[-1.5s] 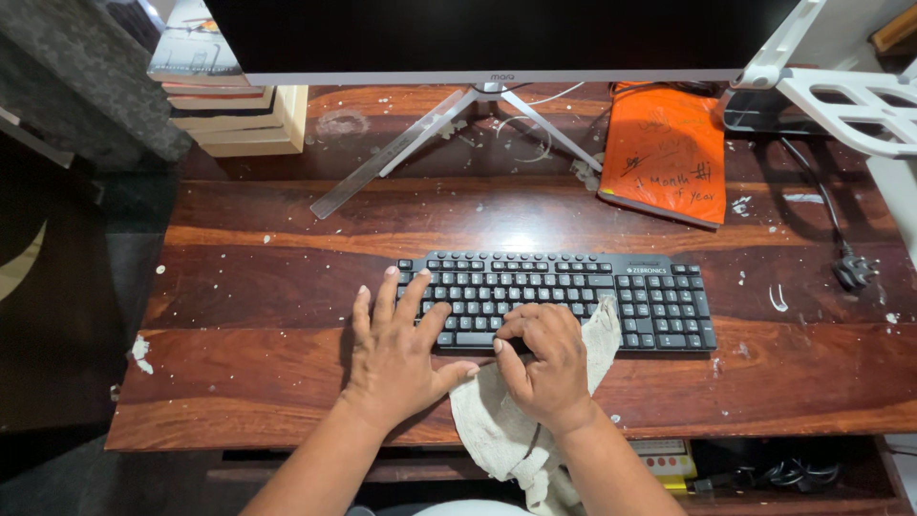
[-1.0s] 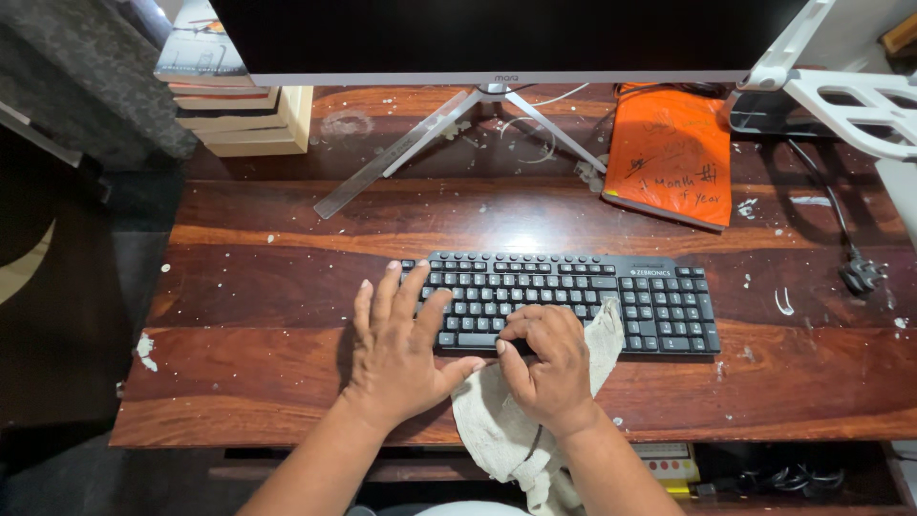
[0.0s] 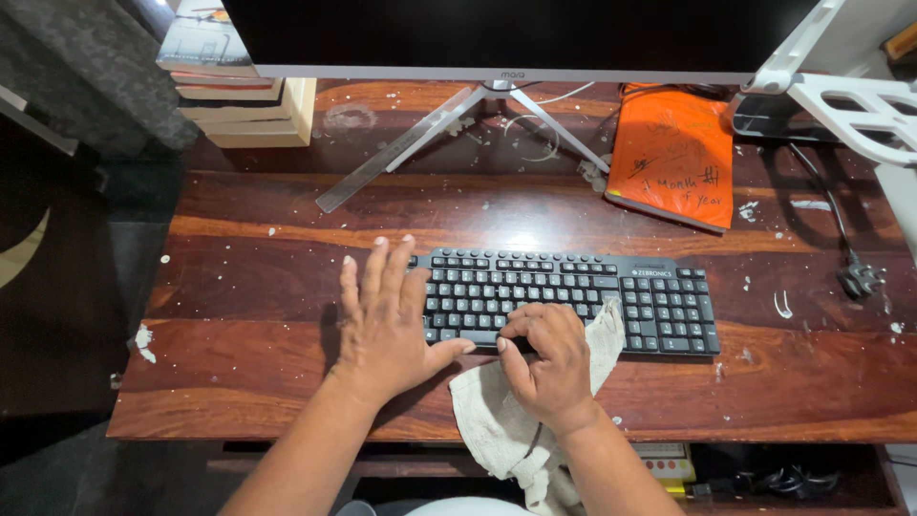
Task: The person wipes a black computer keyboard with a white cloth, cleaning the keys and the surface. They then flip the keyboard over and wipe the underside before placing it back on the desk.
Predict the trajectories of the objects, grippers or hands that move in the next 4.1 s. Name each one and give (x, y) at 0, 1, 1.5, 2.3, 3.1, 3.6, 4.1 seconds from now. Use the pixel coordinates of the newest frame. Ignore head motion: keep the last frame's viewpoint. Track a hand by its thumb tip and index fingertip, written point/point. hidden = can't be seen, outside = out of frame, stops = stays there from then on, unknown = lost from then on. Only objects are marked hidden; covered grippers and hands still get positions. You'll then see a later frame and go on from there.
white cloth: (516, 409) (516, 408) (456, 319) (438, 297) (431, 301) (523, 301) (474, 320)
left hand: (467, 348)/(420, 273) (424, 271)/(384, 224) (432, 252)/(431, 250) (438, 253)/(436, 247) (440, 257)/(424, 251) (434, 245)/(433, 246) (438, 245)/(432, 248)
right hand: (504, 341)/(507, 337) (522, 403)/(537, 377) (470, 296)/(472, 285) (426, 341)/(418, 313) (406, 334)/(399, 311) (530, 277)/(543, 274) (460, 300)/(445, 273)

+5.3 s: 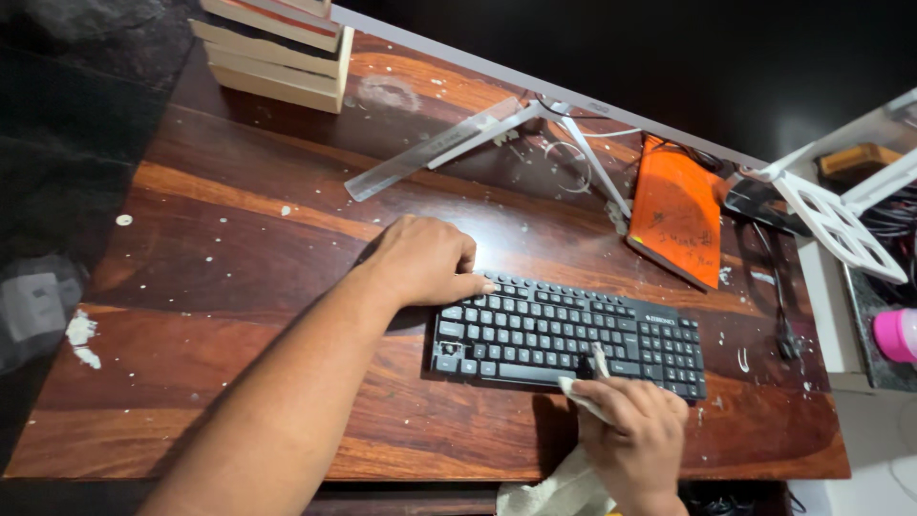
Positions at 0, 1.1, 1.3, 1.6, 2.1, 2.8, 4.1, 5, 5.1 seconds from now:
black computer keyboard: (569, 337) (564, 335) (564, 335) (565, 333) (565, 333) (564, 331) (559, 328) (548, 322) (548, 322)
white cloth: (585, 423) (594, 420) (591, 427) (587, 423) (568, 412) (524, 416) (527, 432) (530, 446) (531, 445)
left hand: (487, 291)/(457, 273) (485, 293)/(456, 273) (484, 294)/(455, 273) (484, 291)/(456, 272) (485, 292)/(458, 272) (483, 287)/(457, 270) (475, 276)/(458, 248) (448, 407)/(433, 361) (445, 401)/(430, 362)
right hand: (581, 404)/(581, 389) (588, 384)/(581, 369) (589, 381)/(571, 367) (574, 383)/(562, 366) (558, 369)/(555, 367) (493, 361)/(489, 359) (512, 422)/(524, 421) (514, 443)/(527, 439) (512, 445)/(527, 440)

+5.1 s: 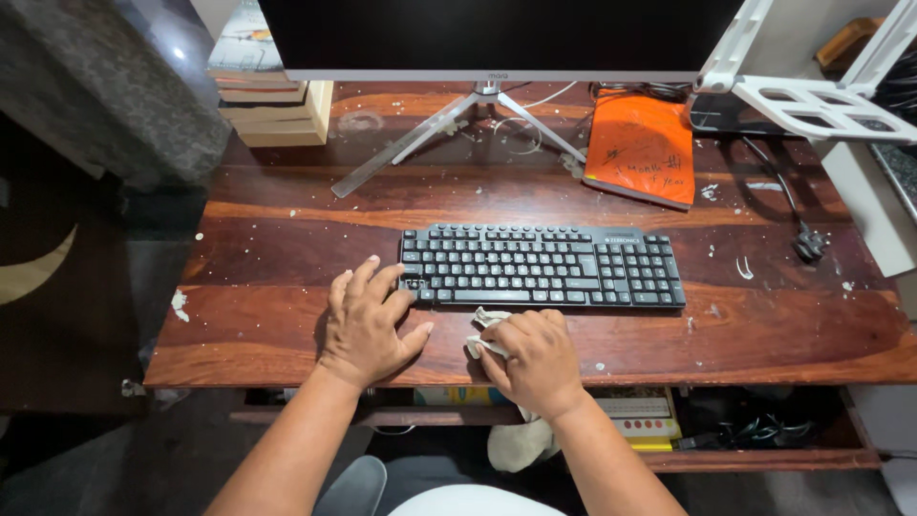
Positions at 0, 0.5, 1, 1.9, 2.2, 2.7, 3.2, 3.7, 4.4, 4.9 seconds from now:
white cloth: (494, 348) (495, 350) (493, 350) (495, 346) (494, 343) (488, 340) (544, 271) (440, 228) (411, 234) (402, 243)
left hand: (428, 328)/(409, 297) (433, 343)/(430, 291) (434, 336)/(425, 297) (437, 344)/(444, 292) (421, 316)/(408, 267) (407, 260)/(398, 221) (426, 178)/(444, 187) (430, 175)/(448, 186) (437, 177)/(454, 186) (440, 180)/(457, 189)
right hand: (478, 349)/(489, 343) (479, 350)/(489, 343) (478, 349)/(488, 343) (479, 347)/(489, 340) (480, 348)/(491, 341) (481, 352)/(485, 332) (541, 271)/(540, 258) (429, 229)/(425, 226) (406, 253)/(401, 236) (402, 266)/(394, 250)

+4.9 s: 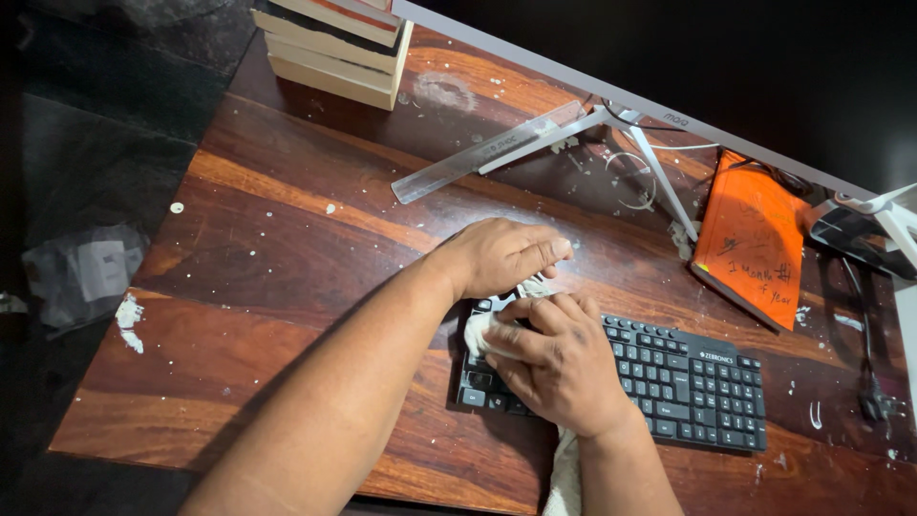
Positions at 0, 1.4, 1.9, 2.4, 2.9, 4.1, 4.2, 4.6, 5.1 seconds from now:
black computer keyboard: (612, 368) (632, 381) (630, 382) (632, 385) (633, 378) (629, 407) (623, 401) (622, 384) (630, 384)
white cloth: (499, 330) (603, 348) (624, 348) (625, 346) (597, 348) (691, 387) (688, 377) (692, 379) (634, 376)
left hand: (565, 250)/(564, 251) (538, 323)/(552, 302) (537, 331)/(530, 323) (542, 321)/(537, 318) (540, 307)/(541, 300) (550, 315)/(557, 303) (553, 328)/(567, 312) (558, 330)/(567, 318) (553, 318)/(554, 305)
right hand: (490, 361)/(487, 340) (593, 347)/(592, 326) (624, 338)/(626, 336) (623, 341)/(625, 337) (575, 357)/(568, 328) (720, 400)/(722, 394) (715, 383)/(717, 372) (726, 354)/(731, 345) (582, 346)/(586, 336)

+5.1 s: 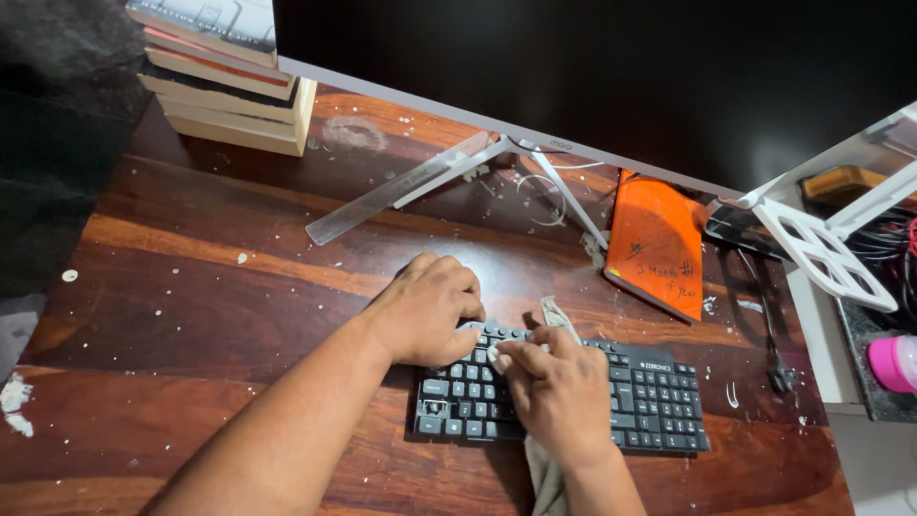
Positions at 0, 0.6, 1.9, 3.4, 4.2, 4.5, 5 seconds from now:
white cloth: (549, 380) (563, 360) (590, 384) (605, 387) (619, 438) (631, 452) (643, 465)
left hand: (473, 335)/(474, 322) (476, 373)/(487, 320) (471, 363)/(485, 324) stops
right hand: (500, 358)/(503, 348) (508, 353)/(509, 355) (526, 355)/(517, 349) (532, 352)/(538, 344) (613, 359)/(615, 356) (631, 375)/(631, 367) (633, 440)/(635, 412)

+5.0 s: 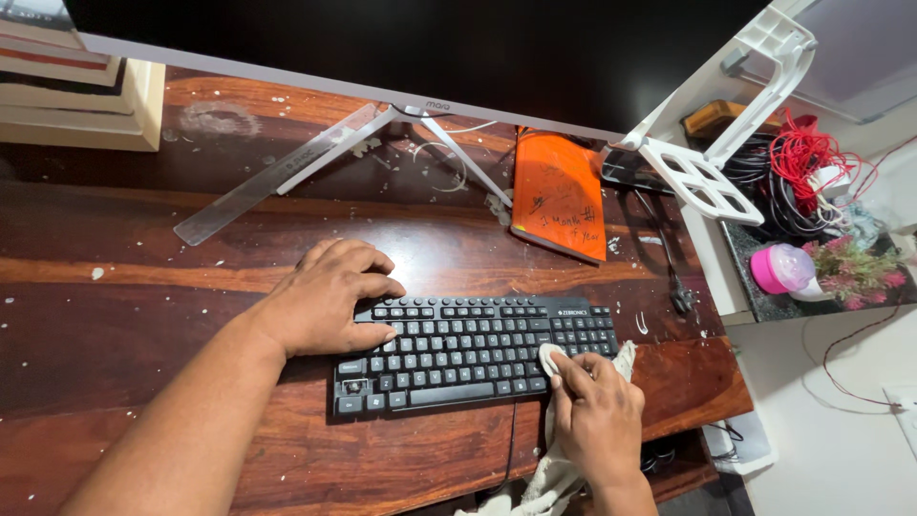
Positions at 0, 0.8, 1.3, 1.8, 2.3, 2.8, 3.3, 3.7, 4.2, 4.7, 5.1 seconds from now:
black computer keyboard: (483, 353) (484, 353) (480, 350) (479, 351) (477, 359) (479, 358) (473, 363) (459, 345) (437, 320) stops
white cloth: (566, 401) (585, 387) (572, 370) (514, 347) (459, 302) (594, 379) (589, 375) (579, 353) (551, 332) (557, 352) (563, 372)
left hand: (388, 336)/(402, 291) (388, 336)/(403, 293) (391, 337)/(399, 293) (388, 337)/(392, 293) (383, 333)/(393, 254) (390, 336)/(392, 256) (391, 336)/(396, 255) (405, 340)/(409, 255) (422, 378)/(427, 275) stops
right hand: (555, 380)/(555, 354) (574, 313)/(576, 301) (546, 296)/(554, 295) (460, 290)/(472, 287) (378, 305)/(381, 297) (581, 315)/(581, 308) (526, 442)/(564, 333) (516, 424)/(542, 310) (489, 392)/(515, 293) (493, 382)/(520, 324) (505, 399)/(522, 355)

